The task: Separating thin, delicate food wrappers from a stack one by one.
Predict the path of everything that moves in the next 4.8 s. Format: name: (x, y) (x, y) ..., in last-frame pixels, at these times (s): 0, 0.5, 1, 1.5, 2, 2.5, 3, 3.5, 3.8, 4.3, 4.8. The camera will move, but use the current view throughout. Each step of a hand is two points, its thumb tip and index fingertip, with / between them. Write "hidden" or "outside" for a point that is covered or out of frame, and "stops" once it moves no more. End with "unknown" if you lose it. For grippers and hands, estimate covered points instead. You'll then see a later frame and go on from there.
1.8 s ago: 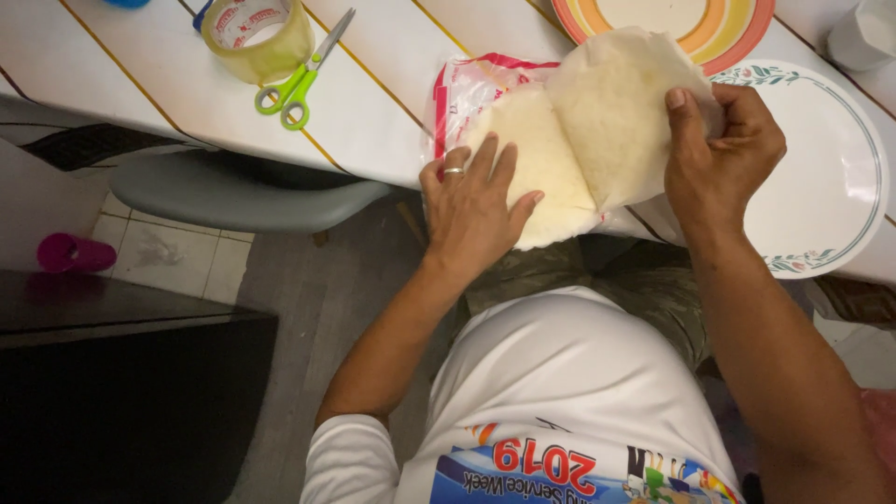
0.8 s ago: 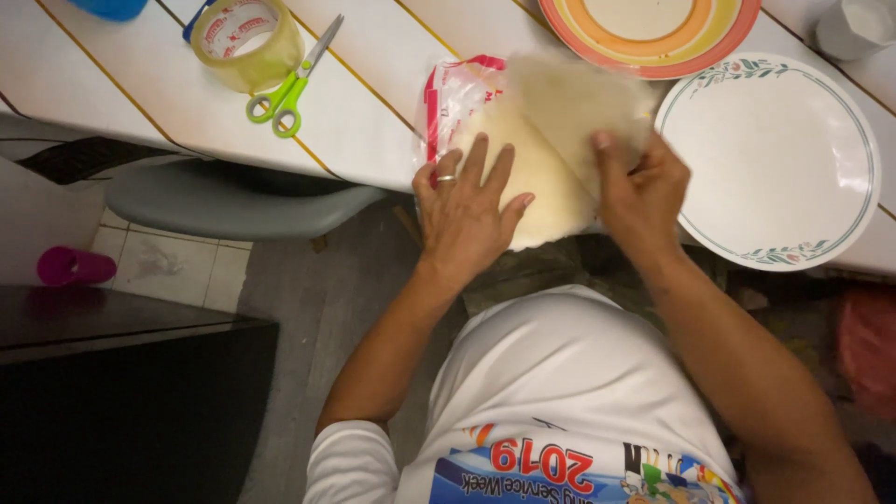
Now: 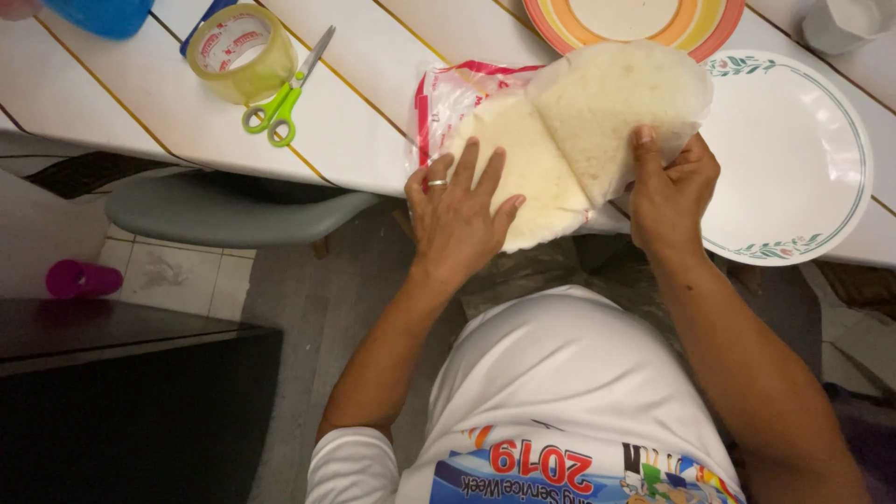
thin round translucent food wrapper: (616, 109) (627, 112) (630, 90) (628, 81) (579, 97) (554, 94) (614, 103) (626, 104) (628, 112) (657, 110) (676, 110)
left hand: (521, 198)/(500, 153) (520, 199)/(500, 152) (519, 201)/(499, 152) (519, 202)/(502, 154) (538, 174)/(536, 131) (541, 179)/(524, 154) (541, 177)/(533, 139) (544, 177)/(539, 127) stops
right hand: (641, 127)/(637, 135) (660, 110)/(655, 112) (663, 79)/(658, 74) (666, 62)/(660, 56) (600, 91)/(617, 84) (573, 61)/(597, 77) (675, 99)/(686, 109) (689, 111)/(694, 121) (689, 127)/(694, 135) (715, 130)/(725, 142) (736, 141)/(743, 161)

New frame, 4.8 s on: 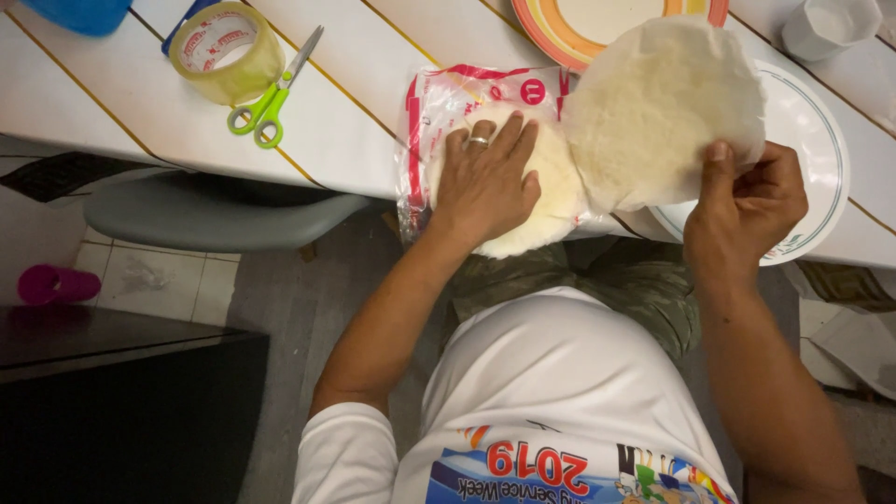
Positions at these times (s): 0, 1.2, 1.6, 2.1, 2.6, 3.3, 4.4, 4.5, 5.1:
thin round translucent food wrapper: (665, 112) (712, 109) (720, 130) (724, 143) (732, 138) (705, 115) (512, 181) (513, 183) (525, 171)
left hand: (534, 175)/(531, 123) (535, 175)/(533, 124) (536, 174)/(532, 124) (535, 176)/(532, 125) (536, 175)/(532, 124) (533, 169)/(533, 119) (494, 239)/(481, 210) (502, 243)/(488, 215) (534, 244)/(509, 218)
right hand: (723, 143)/(730, 163) (773, 123)/(782, 150) (786, 121)/(797, 150) (796, 133)/(806, 157) (802, 134)/(809, 162) (750, 139)/(742, 136) (584, 239)/(585, 217) (569, 248)/(580, 214) (580, 238)/(594, 190)

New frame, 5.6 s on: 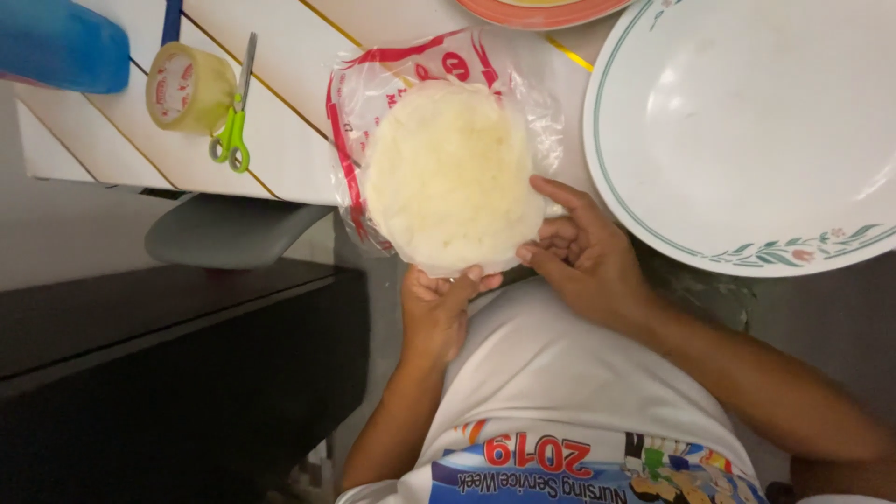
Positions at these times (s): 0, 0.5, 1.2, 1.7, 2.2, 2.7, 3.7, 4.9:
thin round translucent food wrapper: (452, 179) (458, 182) (440, 169) (459, 169) (463, 177) (472, 177) (470, 196) (477, 194)
left hand: (481, 269)/(458, 238) (464, 282)/(411, 249) (474, 274)/(462, 244) (443, 266)/(438, 253) (405, 279)/(392, 266) (382, 268)/(366, 256) (429, 273)/(432, 268) (471, 278)/(466, 262)
right hand: (534, 251)/(548, 179) (539, 254)/(549, 177) (527, 241)/(567, 172) (522, 256)/(549, 202) (510, 262)/(512, 246) (534, 251)/(537, 241) (507, 266)/(518, 255) (508, 266)/(517, 252)

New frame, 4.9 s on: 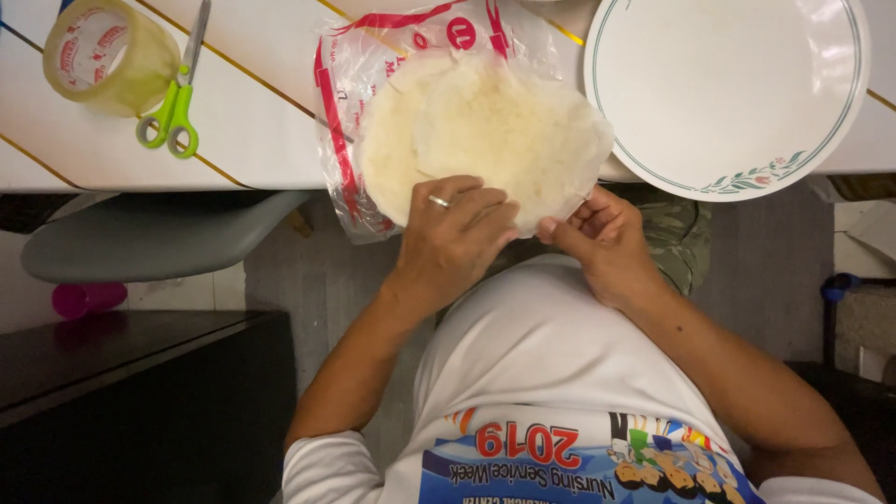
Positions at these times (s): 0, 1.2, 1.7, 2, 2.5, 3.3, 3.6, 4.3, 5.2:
thin round translucent food wrapper: (512, 147) (515, 150) (514, 153) (514, 155) (509, 155) (494, 145) (493, 147) (486, 140) (487, 127)
left hand: (519, 228)/(512, 212) (521, 223)/(515, 184) (535, 233)/(526, 200) (532, 218)/(526, 212) (529, 212)/(531, 210) (473, 226)/(468, 219) (473, 223)/(475, 208) (466, 221)/(471, 204) (469, 220)/(463, 193)
right hand: (538, 223)/(545, 207) (547, 221)/(556, 206) (537, 216)/(545, 209) (538, 216)/(545, 214) (546, 223)/(576, 189) (529, 201)/(531, 202) (506, 216)/(512, 199) (494, 189)/(493, 179) (478, 168)/(469, 155)

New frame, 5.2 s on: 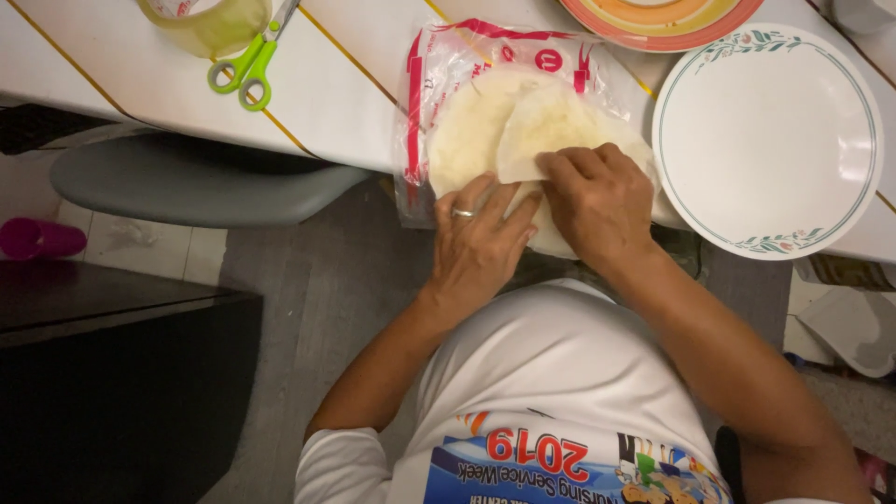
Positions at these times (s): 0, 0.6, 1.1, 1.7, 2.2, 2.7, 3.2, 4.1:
left hand: (536, 225)/(540, 197) (542, 223)/(543, 189) (532, 209)/(526, 176) (546, 205)/(545, 172) (553, 202)/(552, 170) (549, 204)/(552, 165) (545, 203)/(550, 167) (549, 200)/(553, 148)
right hand: (551, 178)/(548, 164) (559, 166)/(562, 155) (556, 143)/(566, 137) (573, 155)/(571, 153) (575, 160)/(573, 155) (586, 142)/(585, 143) (571, 124)/(569, 123) (573, 129)/(580, 122)

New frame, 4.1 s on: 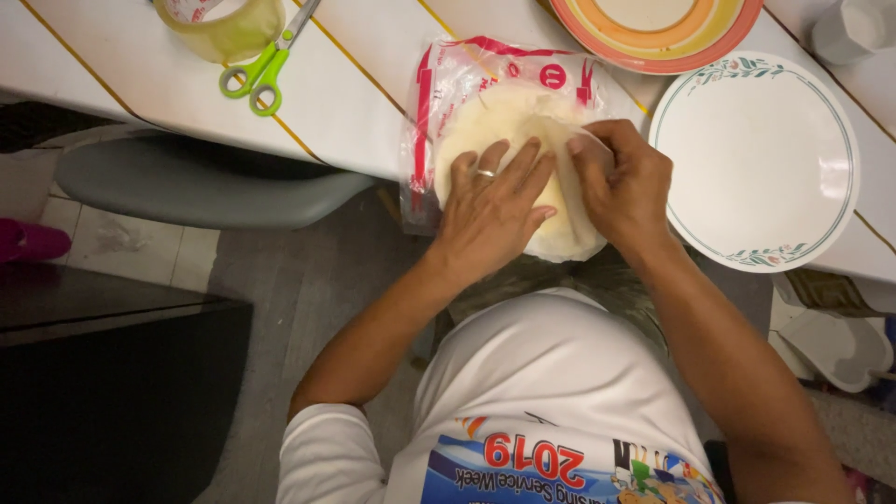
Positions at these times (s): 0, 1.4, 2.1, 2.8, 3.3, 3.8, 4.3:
thin round translucent food wrapper: (571, 161) (553, 154) (544, 153) (545, 157) (551, 157) (559, 158) (565, 157)
left hand: (552, 208)/(557, 158) (523, 209)/(520, 171) (519, 210)/(516, 167) (520, 210)/(517, 166) stops
right hand: (578, 140)/(584, 134) (555, 130)/(548, 129) (515, 137)/(520, 125) (521, 132)/(525, 122) (537, 125)/(538, 122) (554, 117)/(557, 118) (571, 114)/(573, 120)

